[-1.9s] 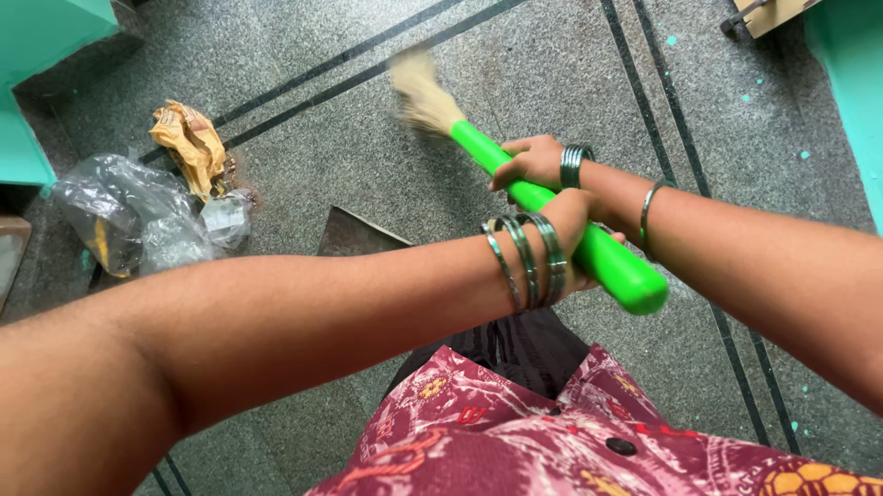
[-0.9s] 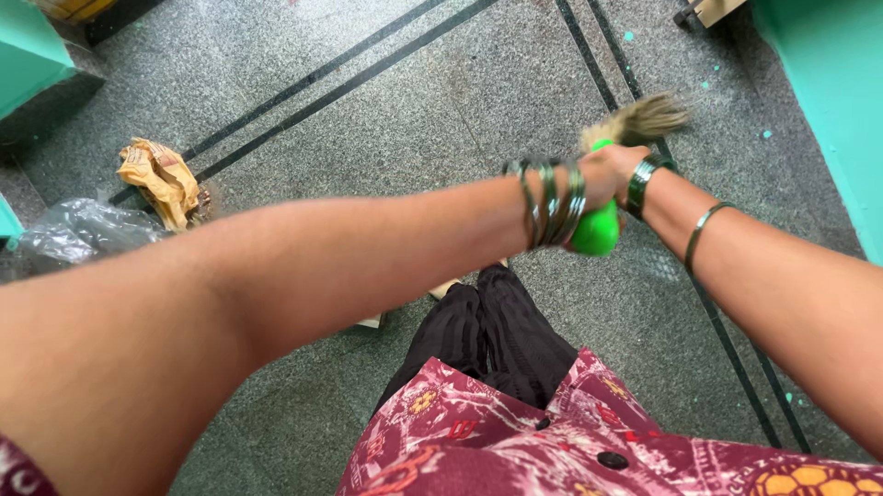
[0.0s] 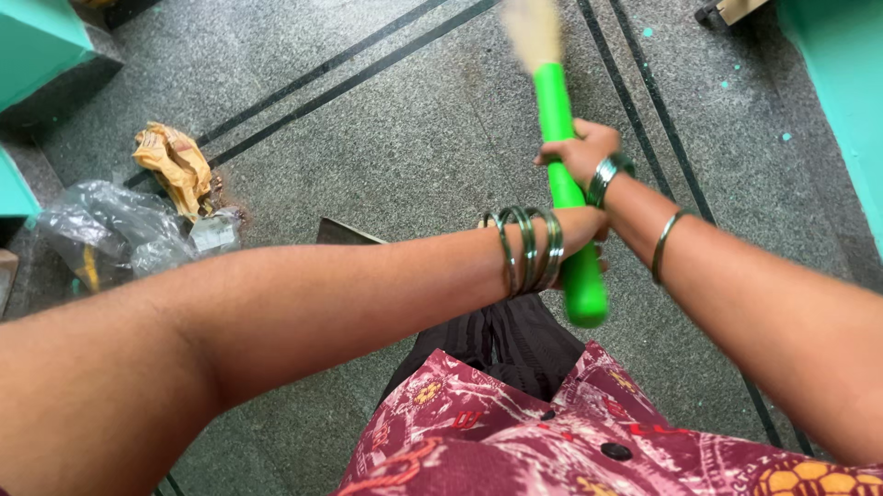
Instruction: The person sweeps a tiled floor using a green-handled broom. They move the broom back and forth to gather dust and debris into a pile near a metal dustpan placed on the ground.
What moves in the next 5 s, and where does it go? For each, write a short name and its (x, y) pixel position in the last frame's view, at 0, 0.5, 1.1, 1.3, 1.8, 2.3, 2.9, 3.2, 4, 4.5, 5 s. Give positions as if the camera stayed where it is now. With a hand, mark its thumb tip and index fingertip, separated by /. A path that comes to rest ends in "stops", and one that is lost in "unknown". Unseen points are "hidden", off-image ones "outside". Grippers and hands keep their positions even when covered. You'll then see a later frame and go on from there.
green-handled broom: (556, 118) (672, 244) (594, 179) (608, 165) (666, 228) (636, 209) (653, 208) (667, 241) (606, 177) (647, 189) (617, 174)
left hand: (609, 231)/(603, 238) (637, 285)/(624, 290) (610, 268)/(598, 280) (626, 273)/(607, 285) (632, 292)/(619, 304) (624, 293)/(609, 306) (622, 302)/(603, 312) (637, 281)/(618, 290) (650, 287)/(635, 295) (652, 259)/(647, 262) (619, 297)/(607, 301)
right hand: (540, 150)/(544, 137) (632, 234)/(641, 243) (564, 204)/(575, 201) (578, 196)/(588, 191) (630, 231)/(640, 237) (602, 228)/(611, 230) (616, 226)/(626, 224) (630, 238)/(640, 246) (583, 204)/(591, 200) (617, 200)/(622, 201) (589, 201)/(619, 170)

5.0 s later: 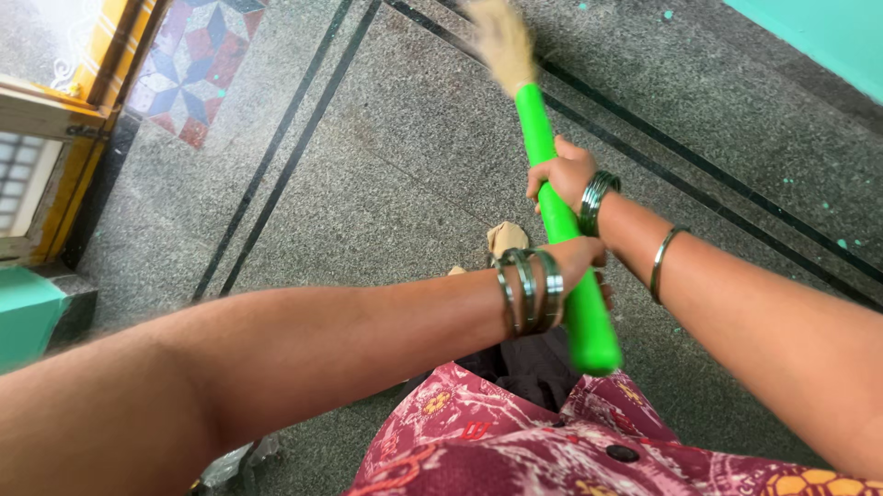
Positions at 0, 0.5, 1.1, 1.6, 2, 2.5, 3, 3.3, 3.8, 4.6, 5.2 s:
green-handled broom: (541, 146) (617, 159) (562, 144) (612, 161) (528, 165) (614, 135) (573, 158) (522, 164) (574, 139) (532, 163) (609, 136)
left hand: (605, 255)/(598, 263) (614, 206)/(601, 214) (609, 261)/(601, 267) (632, 229)/(629, 231) (614, 249)/(612, 256) (611, 235)/(602, 239) (619, 253)/(615, 254) (609, 253)/(609, 255) (599, 245)/(593, 250) (623, 244)/(625, 250) (607, 229)/(594, 235)
right hand: (532, 183)/(545, 138) (576, 190)/(579, 187) (551, 185)/(570, 138) (581, 179)/(596, 180) (524, 201)/(523, 178) (581, 163)/(592, 157) (556, 188)/(564, 184) (518, 196)/(522, 184) (554, 171)/(566, 156) (530, 196)/(534, 184) (575, 165)/(590, 158)

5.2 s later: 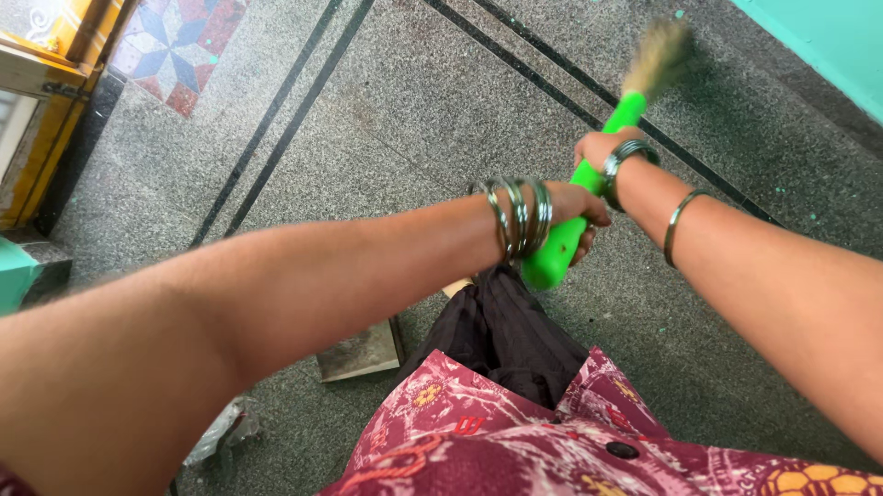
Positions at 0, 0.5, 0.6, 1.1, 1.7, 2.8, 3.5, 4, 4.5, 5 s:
green-handled broom: (617, 127) (553, 148) (538, 146) (594, 120) (551, 129) (553, 132) (515, 138) (532, 163) (485, 179) (550, 178)
left hand: (611, 221)/(597, 227) (620, 241)/(616, 248) (617, 235)/(616, 248) (606, 224)/(594, 234) (625, 207)/(625, 217) (634, 215)/(634, 221) (622, 222)/(624, 231) (611, 231)/(611, 242) (623, 232)/(622, 246) (638, 259)/(643, 269)
right hand: (579, 155)/(594, 149) (543, 184)/(547, 167) (533, 183)/(532, 161) (564, 157)/(580, 139) (541, 162)/(547, 156) (545, 164)/(549, 158) (511, 173)/(518, 145) (526, 194)/(531, 193) (490, 204)/(486, 197) (543, 211)/(547, 209)

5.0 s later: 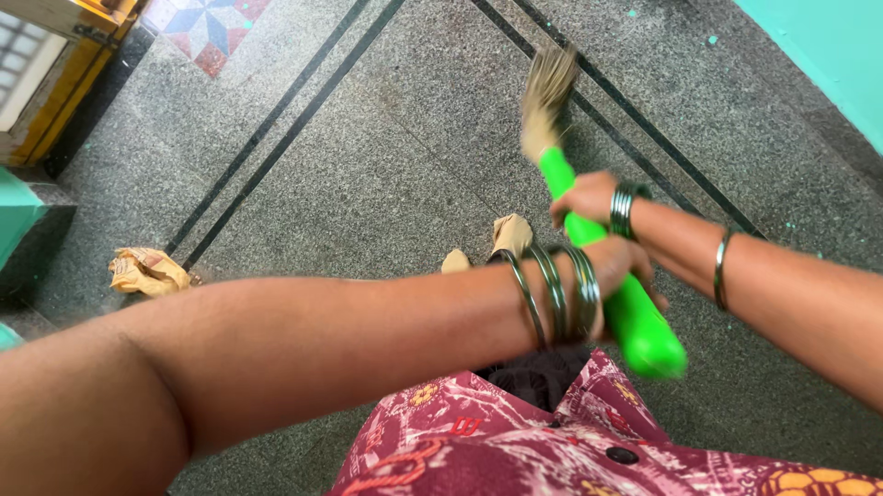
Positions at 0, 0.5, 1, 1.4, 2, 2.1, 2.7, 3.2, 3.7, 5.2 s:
green-handled broom: (564, 185) (465, 225) (515, 124) (485, 172) (441, 121) (468, 111) (440, 201) (439, 134) (478, 177) (433, 210)
left hand: (646, 276)/(650, 287) (626, 245)/(646, 252) (585, 209)/(583, 216) (572, 244)/(566, 244) (557, 183)/(565, 193) (556, 190)/(561, 197) (540, 236)/(548, 241) (547, 200)/(549, 208) (561, 239)/(563, 245) (542, 250)/(543, 260)
right hand: (553, 218)/(558, 216) (474, 246)/(455, 231) (504, 155)/(512, 148) (489, 209)/(497, 198) (446, 150)/(446, 137) (464, 143)/(467, 131) (445, 225)/(455, 225) (439, 155)/(439, 144) (476, 201)/(481, 200) (440, 233)/(442, 222)

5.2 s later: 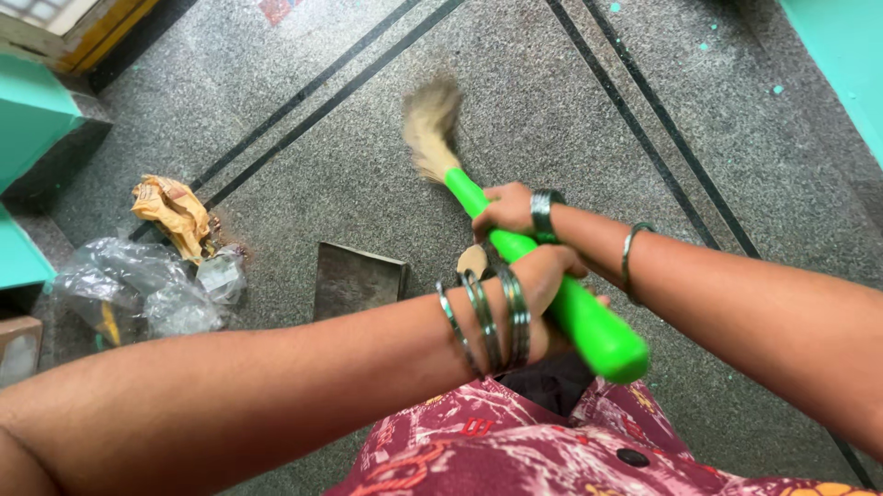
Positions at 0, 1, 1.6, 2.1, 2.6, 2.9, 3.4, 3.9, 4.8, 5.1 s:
green-handled broom: (477, 205) (621, 149) (696, 172) (596, 121) (574, 119) (538, 181) (449, 181) (459, 158) (444, 169) (409, 224)
left hand: (585, 268)/(581, 278) (659, 237)/(652, 248) (688, 211)/(675, 228) (668, 206)/(665, 214) (612, 205)/(610, 216) (625, 236)/(632, 252) (590, 202)/(600, 210) (519, 183)/(528, 185) (489, 204)/(505, 221) (462, 209)/(480, 211)
right hand: (475, 230)/(478, 219) (602, 166)/(605, 164) (663, 169)/(668, 167) (579, 152)/(588, 150) (556, 153)/(564, 147) (538, 205)/(550, 193) (468, 206)/(453, 184) (463, 178)/(477, 157) (455, 209)/(459, 195) (432, 240)/(438, 227)

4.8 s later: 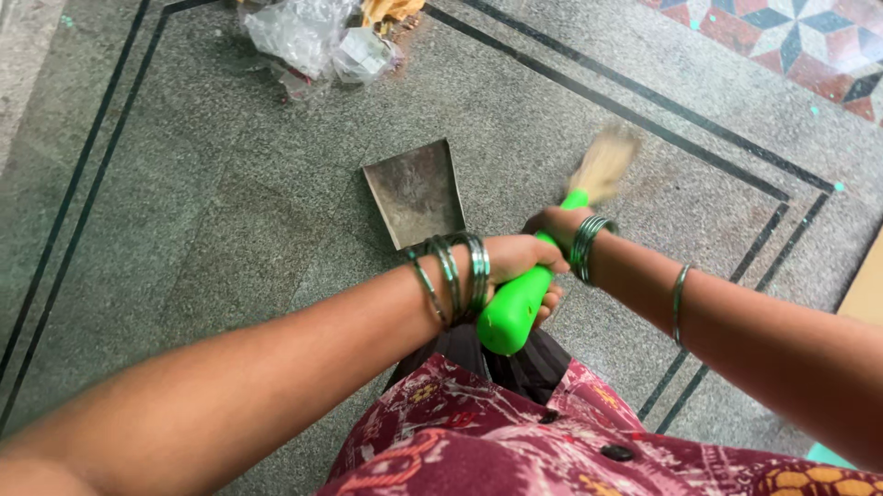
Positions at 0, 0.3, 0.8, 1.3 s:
green-handled broom: (568, 209) (500, 199) (554, 175) (529, 192)
left hand: (567, 267)/(558, 287) (552, 245)/(551, 260) (583, 264)/(575, 270) (570, 244)/(563, 254)
right hand: (527, 232)/(538, 229) (487, 223)/(497, 222) (527, 195)/(535, 190) (509, 210)/(517, 209)

